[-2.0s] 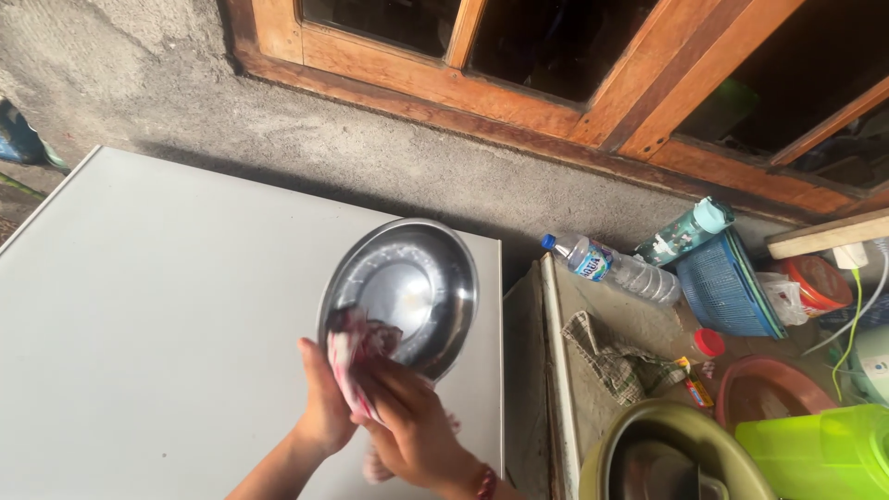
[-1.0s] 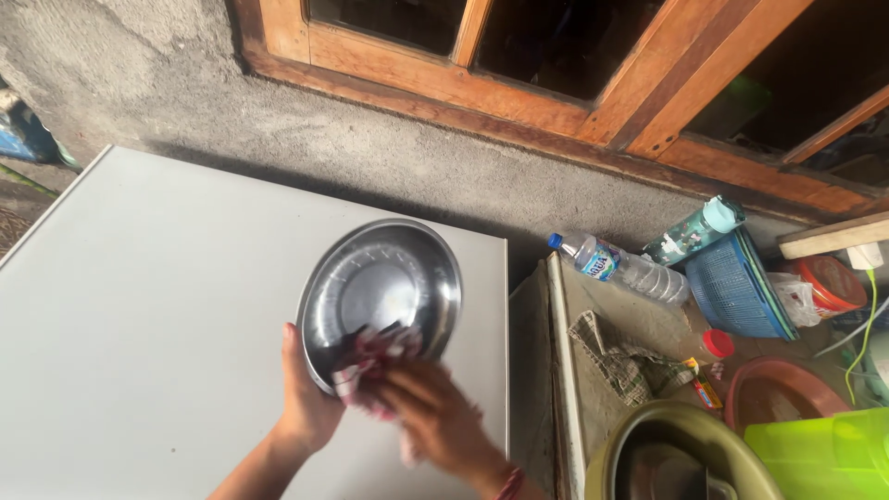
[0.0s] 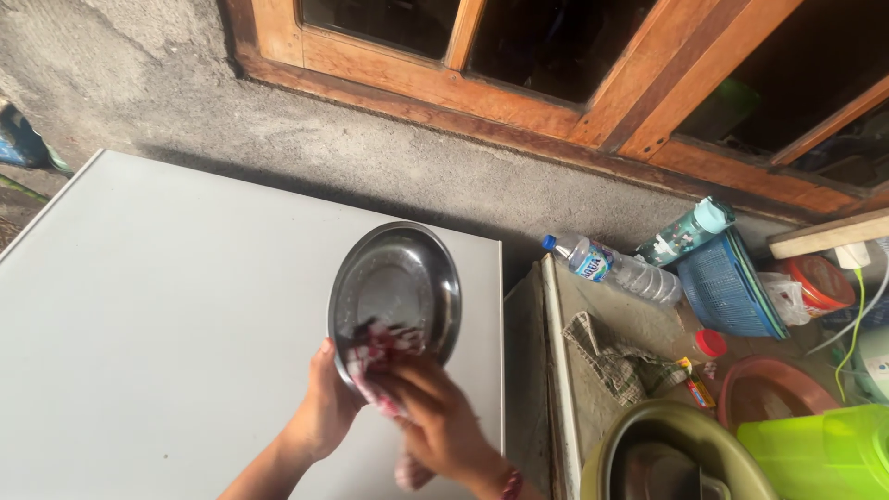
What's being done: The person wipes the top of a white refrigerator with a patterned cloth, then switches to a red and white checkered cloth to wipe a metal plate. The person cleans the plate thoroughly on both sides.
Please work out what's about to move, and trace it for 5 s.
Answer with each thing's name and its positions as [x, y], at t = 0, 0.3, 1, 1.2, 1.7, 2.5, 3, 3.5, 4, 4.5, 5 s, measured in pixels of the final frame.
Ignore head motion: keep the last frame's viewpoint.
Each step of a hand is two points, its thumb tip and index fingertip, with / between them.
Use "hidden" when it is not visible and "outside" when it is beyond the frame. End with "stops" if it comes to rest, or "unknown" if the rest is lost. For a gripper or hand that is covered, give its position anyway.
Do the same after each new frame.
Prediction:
round metal plate: [394, 306] [398, 315] [403, 316] [377, 309] [411, 321] [406, 320] [389, 314] [382, 316] [403, 316] [403, 302] [386, 309]
red and white checkered cloth: [383, 365] [358, 363] [351, 362] [375, 373] [364, 360] [354, 363] [356, 378] [405, 361] [350, 363] [400, 366] [352, 374]
left hand: [327, 339]/[383, 319] [313, 343]/[373, 324] [318, 338]/[371, 318] [285, 329]/[344, 300] [327, 344]/[380, 322] [309, 336]/[374, 307] [294, 334]/[367, 328] [293, 328]/[343, 297] [309, 330]/[363, 309] [344, 342]/[384, 321] [289, 325]/[358, 308]
right hand: [378, 396]/[367, 381] [347, 409]/[340, 374] [339, 403]/[337, 363] [383, 404]/[369, 383] [349, 391]/[348, 349] [355, 398]/[342, 372] [366, 425]/[347, 388] [410, 385]/[399, 369] [351, 410]/[338, 387] [409, 402]/[386, 371] [357, 420]/[344, 384]

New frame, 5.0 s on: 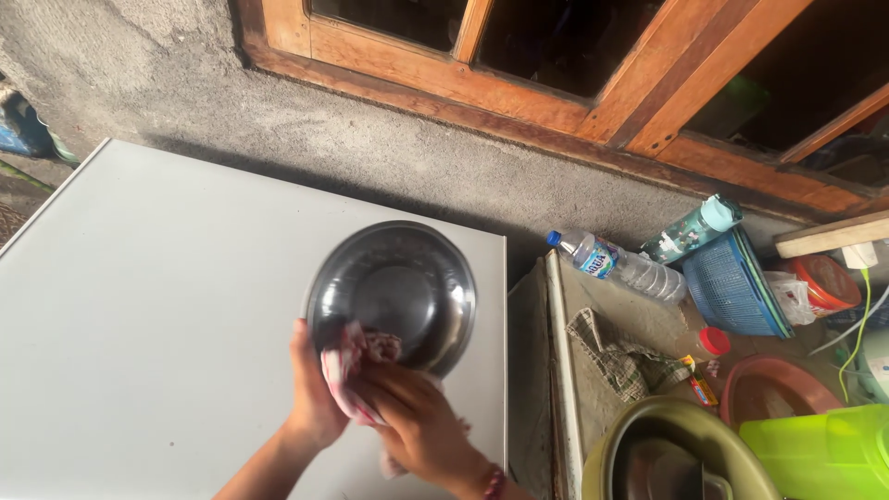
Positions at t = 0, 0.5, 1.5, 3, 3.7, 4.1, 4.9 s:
round metal plate: [392, 307] [416, 318] [389, 308] [400, 310] [414, 312] [401, 310] [418, 329]
red and white checkered cloth: [358, 372] [369, 357] [356, 371] [351, 360] [361, 357] [377, 376] [411, 322]
left hand: [295, 323]/[363, 305] [336, 336]/[390, 321] [295, 325]/[368, 305] [307, 326]/[368, 320] [319, 330]/[380, 312] [309, 328]/[382, 313] [340, 332]/[384, 314]
right hand: [363, 418]/[351, 382] [360, 391]/[355, 358] [364, 417]/[351, 383] [351, 399]/[346, 377] [353, 387]/[347, 355] [372, 420]/[362, 384] [417, 330]/[393, 294]

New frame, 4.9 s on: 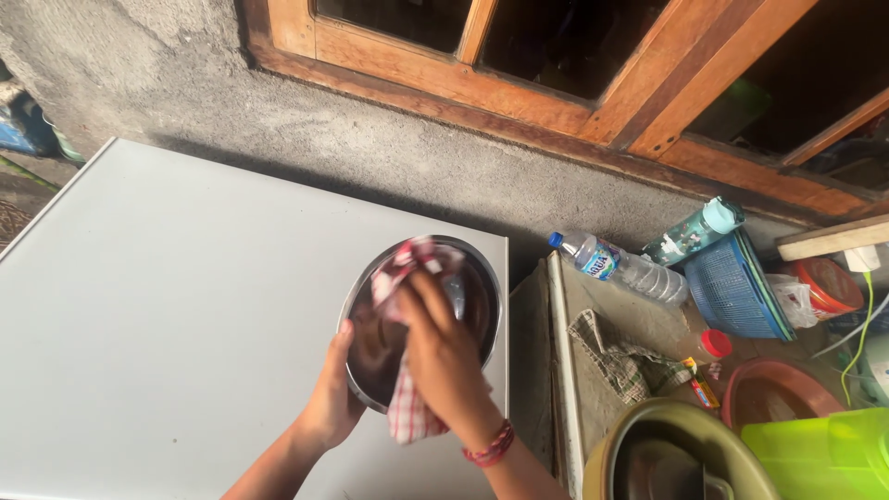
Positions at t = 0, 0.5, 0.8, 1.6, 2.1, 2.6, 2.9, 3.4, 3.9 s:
red and white checkered cloth: [414, 317] [417, 328] [408, 345] [409, 346] [420, 347] [412, 343] [449, 323] [406, 359] [418, 341]
left hand: [344, 326]/[387, 309] [349, 321]/[391, 311] [344, 326]/[385, 313] [345, 319]/[388, 310] [333, 316]/[371, 298] [345, 318]/[385, 311] [334, 315]/[368, 302] [346, 308]/[394, 301] [345, 319]/[393, 317]
right hand: [420, 324]/[397, 288] [386, 350]/[363, 317] [383, 379]/[364, 363] [383, 361]/[361, 330] [416, 380]/[404, 338] [390, 365]/[370, 337] [434, 339]/[424, 299] [392, 389]/[365, 362] [396, 353]/[370, 328]

